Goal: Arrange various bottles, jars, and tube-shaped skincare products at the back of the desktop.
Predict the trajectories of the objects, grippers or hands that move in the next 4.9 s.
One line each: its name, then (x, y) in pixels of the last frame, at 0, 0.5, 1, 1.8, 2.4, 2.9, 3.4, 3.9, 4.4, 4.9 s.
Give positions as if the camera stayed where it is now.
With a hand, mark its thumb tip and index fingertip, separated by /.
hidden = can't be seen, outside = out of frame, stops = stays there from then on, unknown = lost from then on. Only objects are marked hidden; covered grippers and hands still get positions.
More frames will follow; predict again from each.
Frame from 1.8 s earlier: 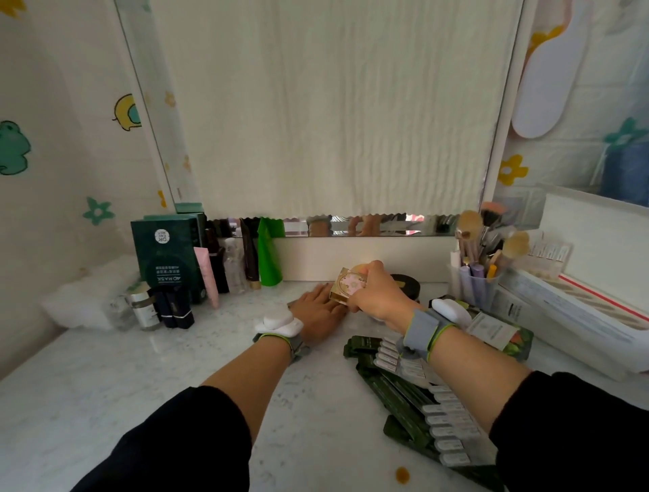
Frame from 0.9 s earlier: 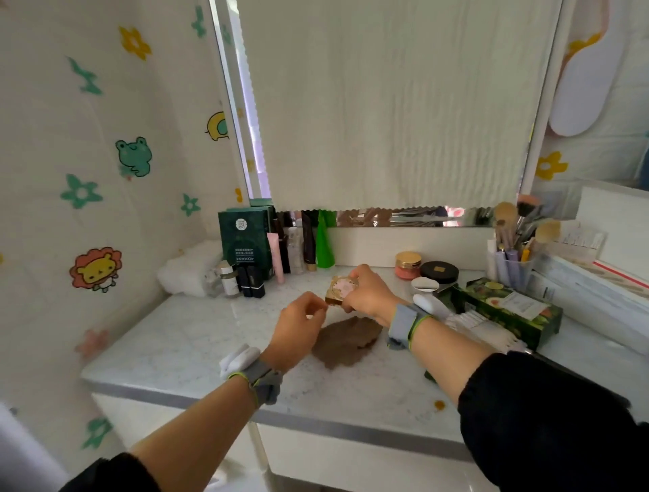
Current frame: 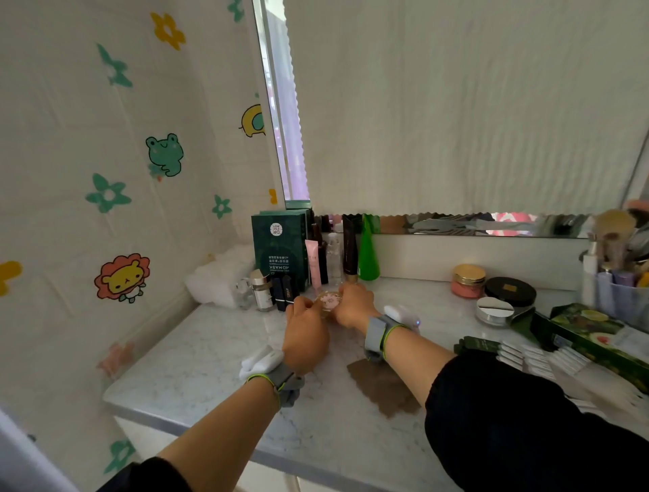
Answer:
small jar with mirrored silver lid: (494, 311) (494, 311) (495, 312) (498, 312) (482, 305) (463, 301) (406, 301) (366, 303) (368, 302) (373, 300)
round black powder compact: (510, 293) (510, 293) (510, 293) (502, 287) (493, 285) (463, 289) (432, 292) (390, 287) (391, 279) (401, 280)
left hand: (314, 317)/(321, 301) (324, 315)/(329, 297) (399, 310)/(398, 282) (511, 311)/(493, 295) (496, 312)/(477, 298) (476, 307)/(457, 292) (420, 305)/(401, 292) (378, 308)/(358, 295) (377, 307)/(361, 293) (386, 303)/(371, 285)
right hand: (325, 304)/(339, 293) (353, 308)/(361, 283) (417, 307)/(415, 288) (513, 297)/(513, 283) (493, 292)/(508, 277) (487, 301)/(512, 278) (421, 307)/(445, 279) (383, 300)/(401, 277) (393, 291)/(403, 271) (416, 287)/(422, 267)

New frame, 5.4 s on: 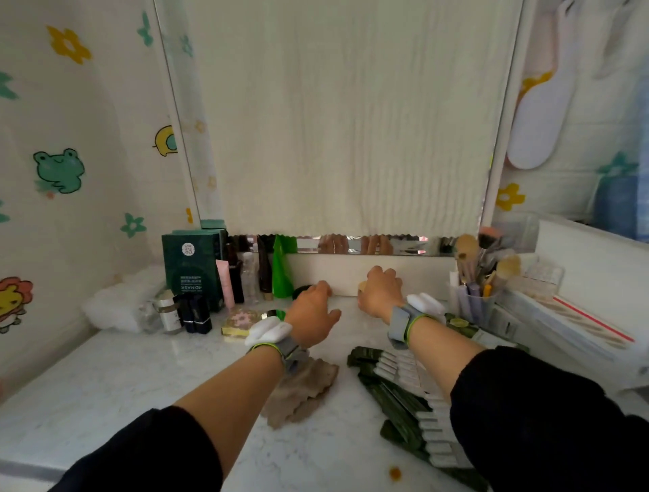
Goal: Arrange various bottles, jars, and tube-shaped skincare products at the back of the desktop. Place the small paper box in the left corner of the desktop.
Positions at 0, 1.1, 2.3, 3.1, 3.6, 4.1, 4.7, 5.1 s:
pink jar with gold lid: (363, 291) (354, 300) (298, 323) stops
left hand: (339, 308)/(329, 295) (335, 301)/(341, 288) (259, 335)/(275, 313) (285, 345)/(292, 324) (341, 358)/(343, 337) (413, 372)/(413, 354) (565, 381)/(553, 366) (616, 369)/(609, 331)
right hand: (364, 292)/(374, 276) (340, 304)/(364, 290) (288, 328)/(310, 305) (326, 330)/(329, 313) (389, 346)/(388, 332) (469, 370)/(464, 356) (595, 374)/(609, 386) (616, 367)/outside

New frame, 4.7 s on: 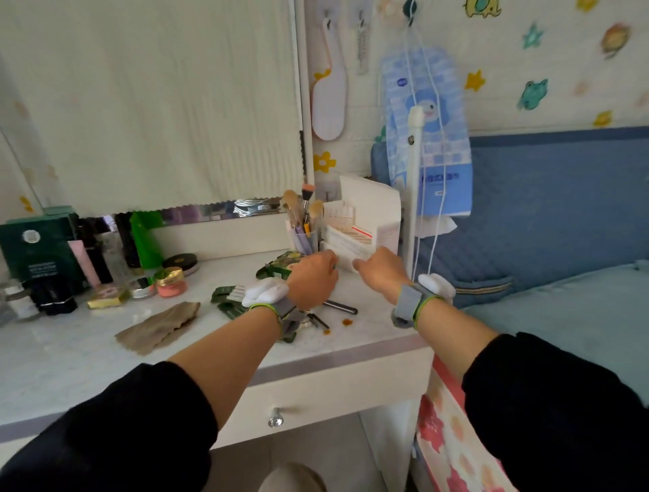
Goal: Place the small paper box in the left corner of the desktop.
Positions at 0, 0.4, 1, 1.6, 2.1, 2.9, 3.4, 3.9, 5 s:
brown cloth: (158, 328) (158, 328) (158, 328) (158, 328) (158, 328) (158, 328) (158, 328) (129, 336) (110, 351)
open white paper box with red stripe: (360, 225) (363, 221) (365, 220) (367, 189) (293, 192) (152, 255) (108, 262) (95, 262) (130, 281)
left hand: (333, 267)/(332, 262) (362, 255)/(363, 236) (363, 255)/(368, 237) (351, 235)/(356, 211) (272, 233)/(287, 212) (146, 286)/(145, 283) (121, 286)/(127, 281) (116, 284)/(118, 281) (145, 309)/(153, 299)
right hand: (351, 260)/(363, 267) (367, 256)/(406, 241) (365, 253)/(401, 238) (362, 231)/(404, 218) (304, 245)/(340, 216) (184, 295)/(212, 259) (182, 286)/(197, 275) (143, 332)/(145, 317) (163, 319)/(168, 302)

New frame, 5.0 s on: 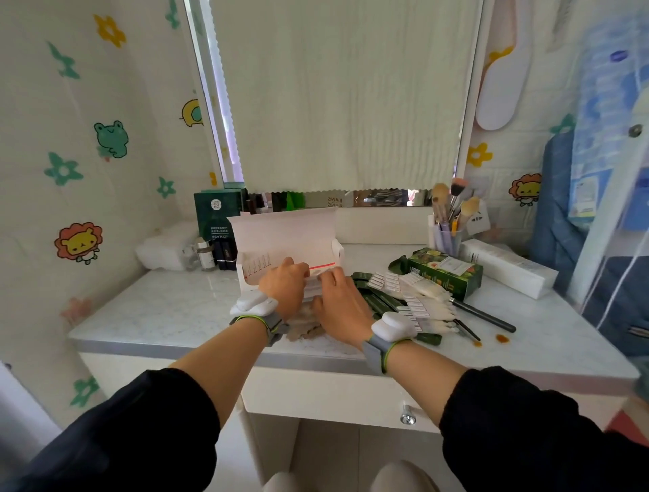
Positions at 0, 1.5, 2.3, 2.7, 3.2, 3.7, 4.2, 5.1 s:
strip of clear ampoules: (424, 286) (401, 284) (398, 278) (368, 259) (302, 247) (287, 249) (299, 257) (294, 250)
left hand: (299, 280)/(304, 273) (397, 277)/(377, 280) (390, 274)/(392, 276) (353, 256)/(357, 261) (276, 240)/(276, 242) (258, 245)/(257, 248) (264, 252)/(268, 250) (287, 256)/(284, 237)
right hand: (317, 293)/(320, 278) (408, 281)/(421, 273) (420, 260)/(418, 256) (387, 246)/(389, 243) (325, 243)/(328, 242) (308, 247)/(313, 234) (309, 251)/(314, 238) (308, 246)/(301, 233)

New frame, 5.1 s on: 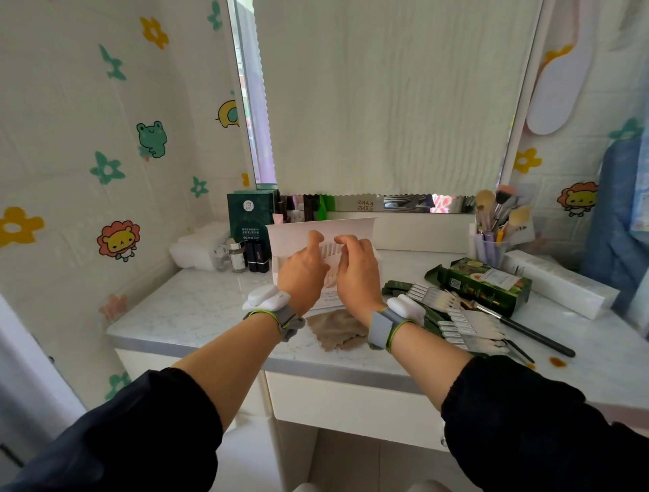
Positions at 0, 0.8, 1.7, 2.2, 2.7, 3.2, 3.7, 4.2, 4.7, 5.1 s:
strip of clear ampoules: (332, 256) (325, 267) (321, 271) stops
strip of clear ampoules: (475, 324) (475, 324) (475, 324) (475, 324) (475, 324) (471, 312) (452, 300) (441, 300) (439, 300) (401, 278)
strip of clear ampoules: (475, 342) (475, 342) (475, 342) (475, 342) (475, 342) (475, 342) (473, 346) (468, 337) (484, 306) (444, 274)
left hand: (323, 262)/(321, 242) (316, 258)/(310, 254) (342, 263)/(334, 255) (410, 279)/(401, 274) (457, 307)/(443, 305) (464, 319)/(446, 308) (416, 283)/(412, 272) (404, 286)/(401, 276) (399, 284)/(402, 274) (372, 263)/(375, 254)
right hand: (346, 253)/(338, 238) (345, 278)/(326, 246) (373, 270)/(358, 256) (433, 283)/(418, 275) (490, 320)/(473, 307) (494, 329)/(476, 314) (452, 322)/(467, 305) (443, 333)/(463, 321) (481, 297)/(480, 299) (444, 256)/(448, 262)

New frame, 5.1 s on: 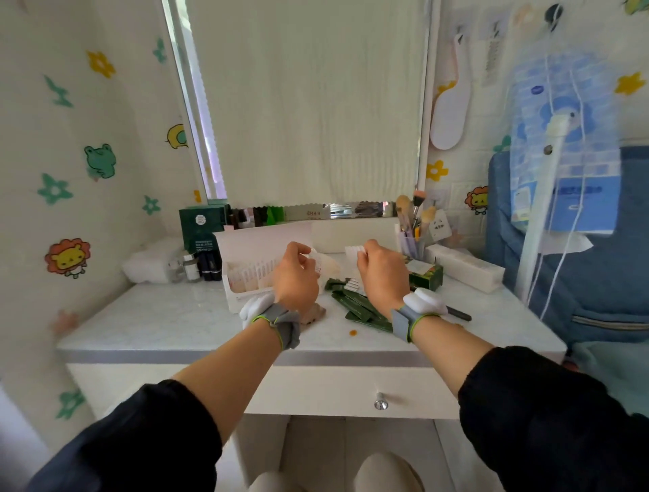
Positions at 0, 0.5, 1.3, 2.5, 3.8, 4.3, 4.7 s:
strip of clear ampoules: (327, 267) (282, 251) (278, 269) (239, 273) stops
strip of clear ampoules: (355, 259) (311, 238) (302, 246) (285, 243) (289, 253) (287, 263) (290, 262)
left hand: (307, 258)/(309, 251) (265, 246)/(269, 237) (264, 262)/(277, 250) (283, 257)/(277, 244) (284, 253)/(281, 250) (281, 264)/(281, 267) (286, 263)/(284, 253)
right hand: (363, 248)/(368, 253) (320, 232)/(324, 239) (315, 241)/(320, 247) (308, 247)/(298, 242) (307, 270)/(292, 245) (308, 278)/(290, 254) (313, 274)/(298, 256)

